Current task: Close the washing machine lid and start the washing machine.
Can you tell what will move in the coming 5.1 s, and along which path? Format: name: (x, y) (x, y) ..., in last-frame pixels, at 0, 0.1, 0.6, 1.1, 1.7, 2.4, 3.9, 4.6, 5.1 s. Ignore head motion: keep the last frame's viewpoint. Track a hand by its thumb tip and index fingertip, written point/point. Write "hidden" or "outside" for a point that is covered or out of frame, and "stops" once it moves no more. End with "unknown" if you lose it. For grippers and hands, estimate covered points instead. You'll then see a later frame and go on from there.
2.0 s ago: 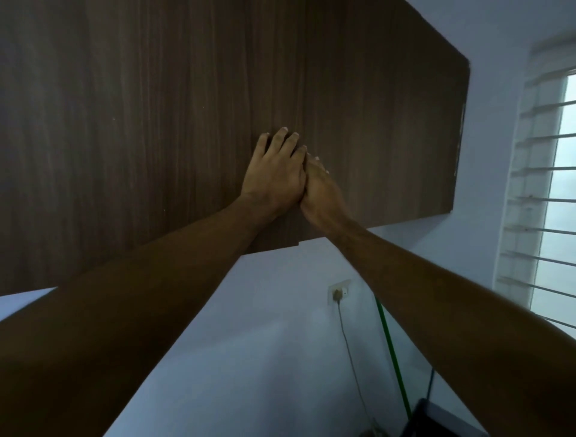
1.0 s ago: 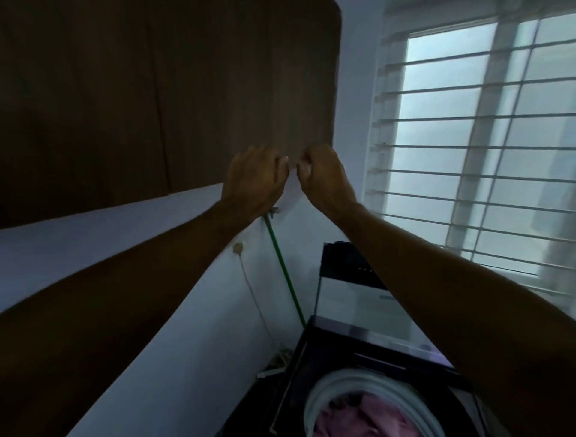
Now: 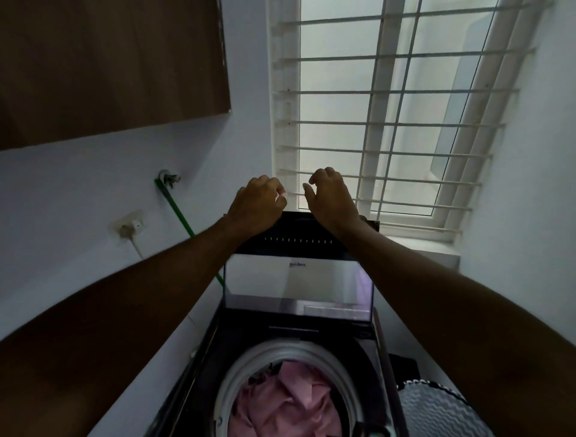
glass-topped washing machine lid: (300, 266) (300, 266) (300, 266) (300, 266) (305, 266) (305, 266) (304, 278) (289, 299) (292, 331)
left hand: (283, 192)/(280, 193) (286, 194)/(284, 195) (287, 216)/(288, 215) (287, 216)/(289, 211) (291, 212)/(292, 211) (291, 211)/(288, 212) (284, 252)/(281, 257) (281, 313)/(273, 312) (277, 399)/(274, 378)
right hand: (307, 182)/(312, 180) (308, 187)/(314, 184) (310, 200)/(316, 197) (304, 204)/(307, 204) (301, 213)/(305, 216) (296, 217)/(303, 222) (289, 255)/(295, 258) (275, 325)/(285, 313) (277, 420)/(280, 376)

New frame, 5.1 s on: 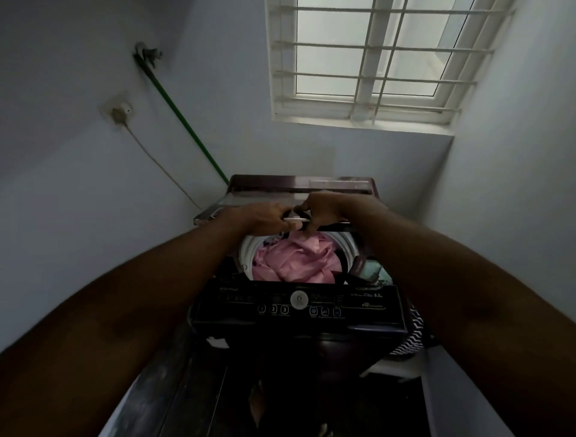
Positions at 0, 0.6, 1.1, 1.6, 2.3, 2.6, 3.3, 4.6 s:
glass-topped washing machine lid: (297, 205) (300, 227) (300, 230) (300, 230) (285, 240) stops
left hand: (300, 226)/(295, 218) (296, 269)/(290, 256) (291, 275)/(288, 255) (290, 276)/(287, 253) (238, 195)/(234, 193) (179, 124)/(165, 106) (135, 93)/(127, 78) (124, 107)/(113, 95)
right hand: (302, 239)/(299, 216) (305, 287)/(294, 245) (303, 286)/(293, 254) (302, 283)/(293, 251) (253, 191)/(260, 189) (192, 105)/(200, 106) (143, 77)/(145, 81) (124, 125)/(129, 111)

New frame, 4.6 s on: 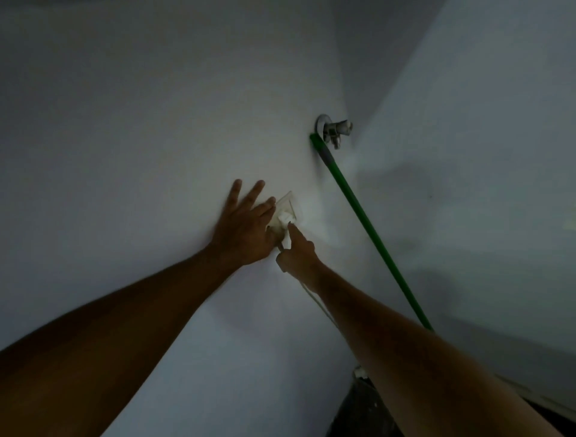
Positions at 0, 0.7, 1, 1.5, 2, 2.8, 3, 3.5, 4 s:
left hand: (280, 233)/(269, 206) (287, 223)/(274, 189) (288, 230)/(276, 222) (382, 287)/(362, 261) unknown
right hand: (276, 257)/(288, 226) (286, 236)/(294, 222) (302, 242)/(306, 212) (415, 280)/(413, 244) unknown

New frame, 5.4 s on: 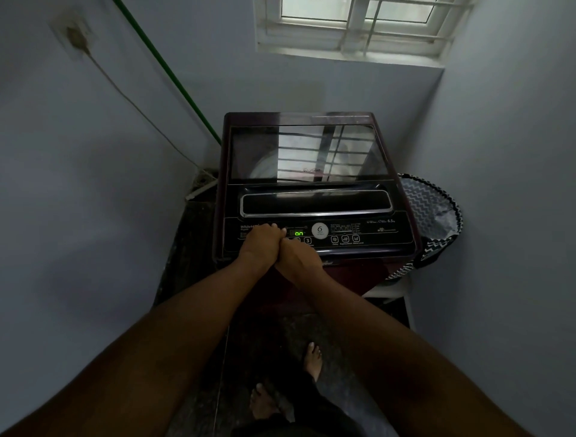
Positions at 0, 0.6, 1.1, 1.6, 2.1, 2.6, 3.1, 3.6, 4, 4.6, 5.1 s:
left hand: (276, 236)/(282, 223) (283, 242)/(282, 232) (284, 242)/(282, 228) (285, 248)/(283, 229) (296, 256)/(291, 221) (294, 257)/(292, 222) (295, 258)/(292, 223) (292, 254)/(296, 219) (292, 254)/(295, 219) (288, 247)/(296, 219) (289, 249)/(295, 219)
right hand: (276, 251)/(281, 253) (287, 274)/(287, 239) (288, 270)/(284, 241) (291, 276)/(286, 240) (301, 270)/(303, 236) (295, 255)/(297, 242) (294, 252)/(302, 245) (285, 248)/(297, 239) (288, 250)/(297, 247) (287, 245)/(297, 245) (291, 246)/(299, 249)

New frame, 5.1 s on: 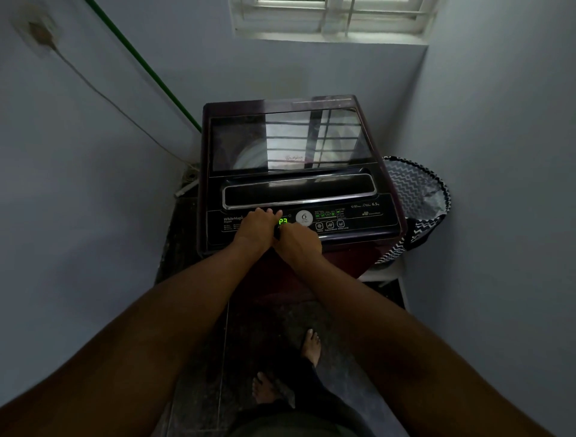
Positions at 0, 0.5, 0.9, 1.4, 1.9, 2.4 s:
left hand: (274, 239)/(279, 208) (271, 231)/(279, 207) (280, 247)/(279, 208) (293, 247)/(286, 211) (292, 247)/(286, 212) (286, 230)/(279, 208)
right hand: (275, 235)/(283, 238) (279, 233)/(283, 235) (290, 248)/(284, 221) (297, 248)/(291, 222) (294, 236)/(296, 229) (280, 230)/(285, 223)

